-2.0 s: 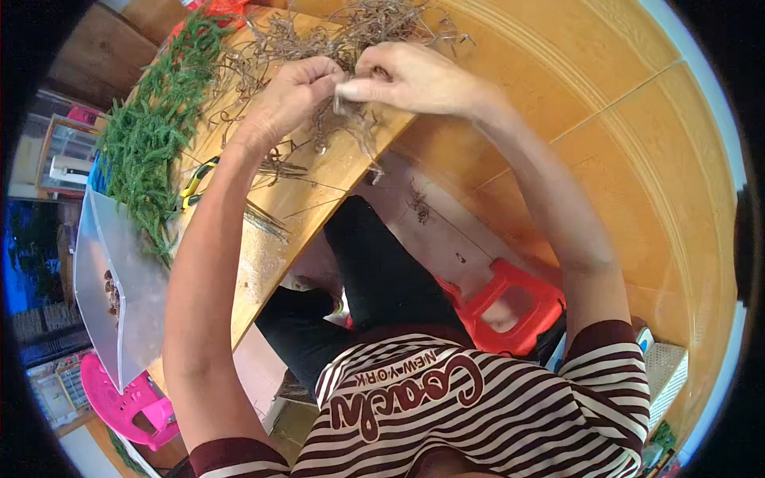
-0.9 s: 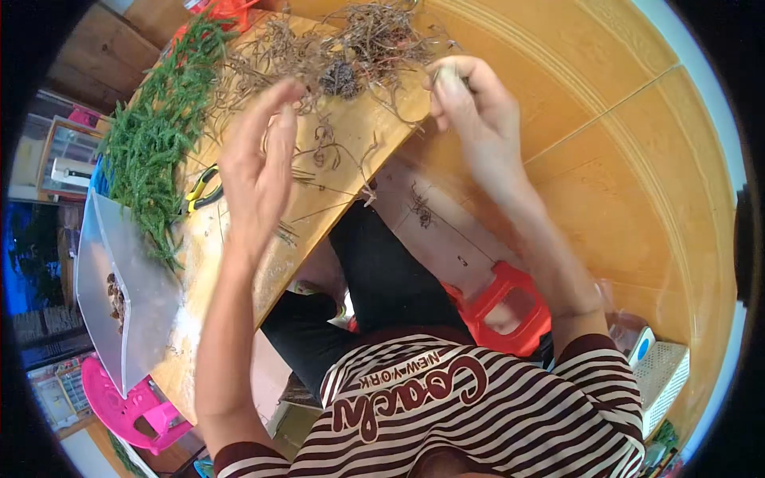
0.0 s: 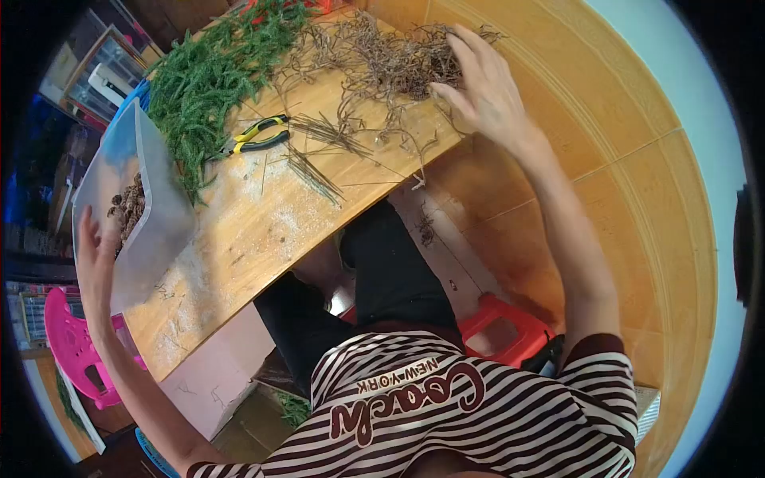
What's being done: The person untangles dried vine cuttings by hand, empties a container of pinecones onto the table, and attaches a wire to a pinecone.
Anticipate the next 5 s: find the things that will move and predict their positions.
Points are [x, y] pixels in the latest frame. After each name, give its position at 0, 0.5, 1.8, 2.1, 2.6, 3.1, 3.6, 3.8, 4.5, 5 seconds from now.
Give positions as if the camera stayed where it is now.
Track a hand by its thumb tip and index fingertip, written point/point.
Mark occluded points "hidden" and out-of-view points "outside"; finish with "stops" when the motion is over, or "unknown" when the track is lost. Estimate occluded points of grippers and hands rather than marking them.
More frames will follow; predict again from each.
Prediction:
dark frosted pinecone: [412, 79] [412, 79] [412, 79] [412, 79] [408, 85] [402, 82] [407, 79] [404, 80] [451, 125] hidden
left hand: [97, 221]/[94, 209] [127, 271]/[118, 244] [420, 74]/[389, 68] [412, 71]/[384, 66] [404, 69]/[393, 79] [408, 68]/[394, 79] [406, 73]/[396, 86] [408, 66]/[404, 81] [436, 95]/[433, 109] [408, 75]/[386, 72]
right hand: [440, 85]/[454, 36] [412, 65]/[408, 30] [395, 38]/[407, 38] [404, 46]/[406, 43] [432, 64]/[427, 21] [423, 53]/[406, 8] [405, 54]/[400, 25] [401, 51]/[400, 28] [386, 57]/[402, 42] [390, 50]/[416, 38]

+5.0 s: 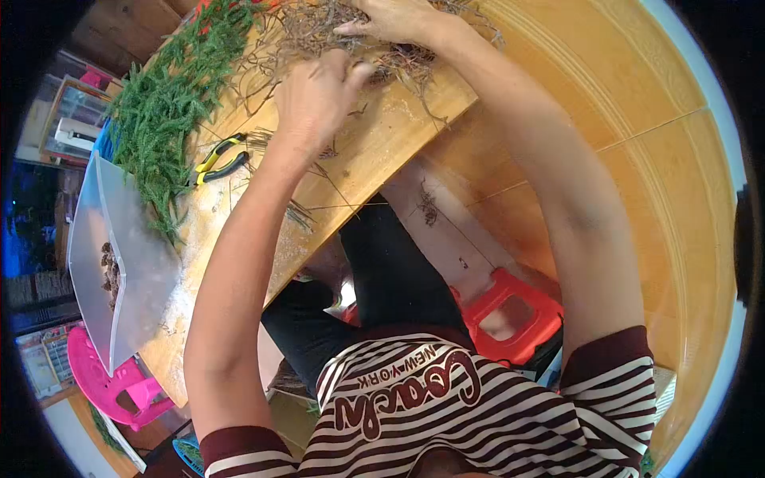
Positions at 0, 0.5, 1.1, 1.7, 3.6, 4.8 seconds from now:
tangle of dried brown vines: [359, 38] [364, 36] [360, 39] [365, 37] [351, 71] [378, 8]
left hand: [362, 62]/[338, 63] [384, 83]/[356, 82] [386, 82]/[347, 65] [390, 71]/[352, 68] [379, 92]/[357, 96] [107, 274]/[104, 279]
right hand: [339, 35]/[371, 13] [339, 46]/[366, 13] [401, 66]/[389, 17] [399, 33]/[389, 20] [367, 41]/[370, 36] outside

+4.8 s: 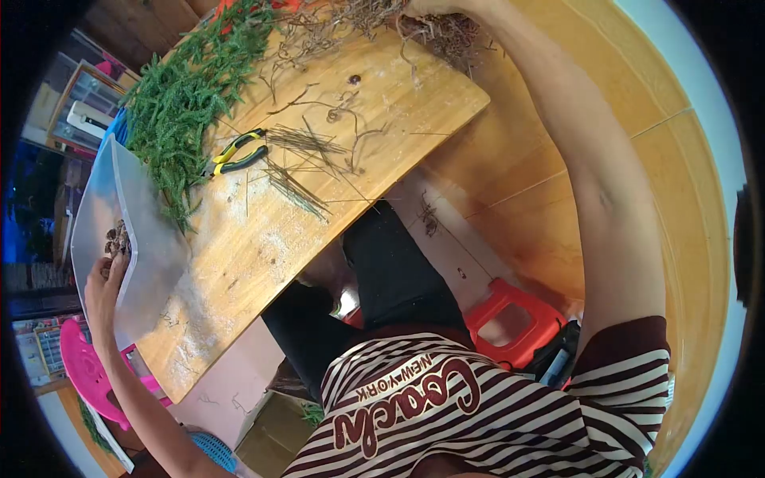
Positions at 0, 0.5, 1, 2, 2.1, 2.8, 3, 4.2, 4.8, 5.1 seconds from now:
tangle of dried brown vines: [400, 22] [409, 15] [419, 8] [412, 69] [419, 68] [408, 46] stops
round brown pinecone: hidden hidden [414, 58] [359, 107] [362, 110] [385, 129] hidden hidden hidden hidden
small brown pinecone: hidden hidden hidden hidden [381, 68] hidden hidden [399, 91] [395, 96] [402, 94]

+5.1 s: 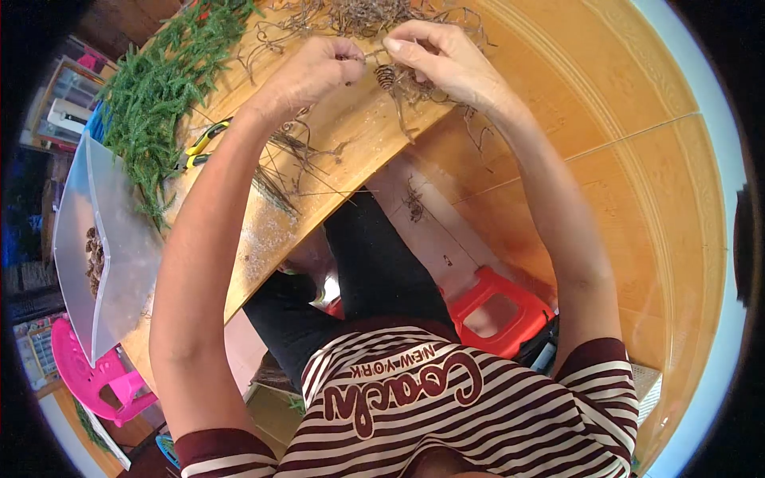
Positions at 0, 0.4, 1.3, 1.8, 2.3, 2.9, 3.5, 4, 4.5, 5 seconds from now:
tangle of dried brown vines: [377, 17] [377, 17] [410, 32] [399, 32] [426, 37] [420, 39] [440, 43] [438, 47] [442, 54] [425, 53]
small brown pinecone: [385, 76] [367, 73] [369, 108] [216, 155] [92, 245] hidden hidden hidden hidden hidden
small dark pinecone: hidden hidden hidden hidden hidden hidden [433, 55] [416, 44] [399, 62] [369, 61]
left hand: [368, 69]/[362, 70] [374, 58]/[371, 62] [378, 86]/[382, 102] [204, 103]/[229, 89] [80, 246]/[87, 250] [161, 157]/[165, 136] [423, 59]/[424, 49] [415, 44]/[407, 28] [407, 66]/[399, 53] [382, 66]/[372, 53]
right hand: [392, 59]/[391, 54] [377, 67]/[375, 61] [344, 30]/[368, 56] [366, 23]/[376, 37] [417, 13]/[434, 25] [457, 47]/[468, 36] [446, 43]/[449, 43] [454, 34]/[446, 37] [461, 32]/[449, 36] [463, 36]/[459, 41]

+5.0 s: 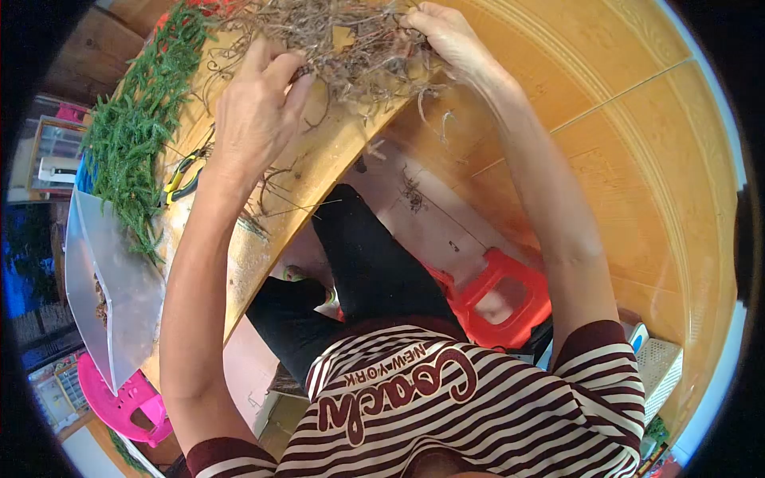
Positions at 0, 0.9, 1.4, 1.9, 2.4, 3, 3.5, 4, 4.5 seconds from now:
tangle of dried brown vines: [353, 48] [310, 83] [306, 82] [302, 55] [304, 62] [288, 77] [294, 81] [300, 74] [305, 74]
small dark pinecone: [299, 72] [284, 92] hidden hidden hidden hidden hidden hidden hidden
left hand: [311, 73]/[302, 62] [290, 93]/[277, 87] [288, 80]/[268, 97] [300, 85]/[287, 109] [274, 87]/[269, 109] [253, 101]/[258, 119] [258, 96]/[254, 112] [275, 149]/[278, 156] [287, 134]/[291, 135]
right hand: [405, 17]/[404, 23] [307, 76]/[307, 71] [308, 69]/[316, 61] [309, 63]/[309, 58] [293, 68]/[293, 63] [283, 44]/[289, 47] [257, 73]/[268, 62] [260, 45]/[268, 48] [320, 20]/[326, 20]

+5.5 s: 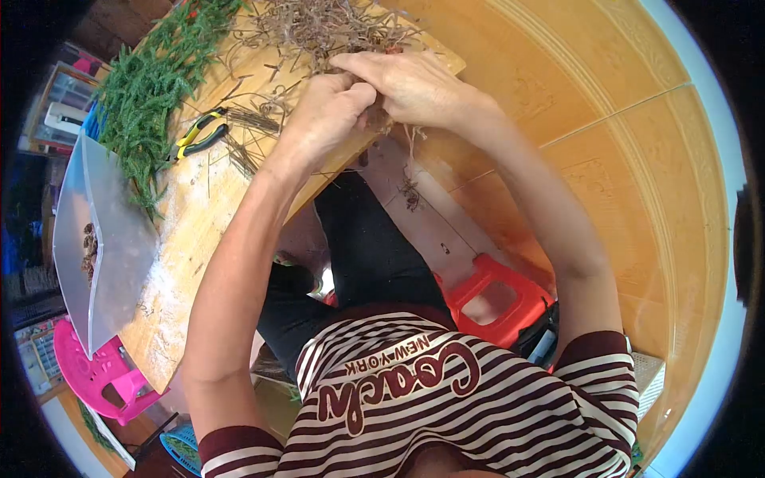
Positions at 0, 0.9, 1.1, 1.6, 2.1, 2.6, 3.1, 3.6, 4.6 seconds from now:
tangle of dried brown vines: [347, 42] [333, 22] [349, 19] [355, 34] [368, 39] [384, 44] [393, 53] [392, 67] [394, 50]
small frosted pinecone: hidden hidden hidden hidden hidden hidden [388, 35] [386, 51] [315, 73]
left hand: [374, 82]/[374, 100] [374, 70]/[372, 101] [410, 113]/[398, 148] [319, 80]/[327, 100] [346, 56]/[354, 45] [365, 36]/[370, 24] [381, 25]/[379, 30] [381, 40]/[371, 55] [310, 57]/[314, 70]
right hand: [375, 88]/[350, 70] [358, 70]/[364, 44] [376, 44]/[393, 14] [412, 31]/[421, 25] [400, 26]/[411, 20] [415, 18]/[406, 9] [409, 39]/[391, 24] [409, 54]/[384, 33] [425, 35]/[425, 23]

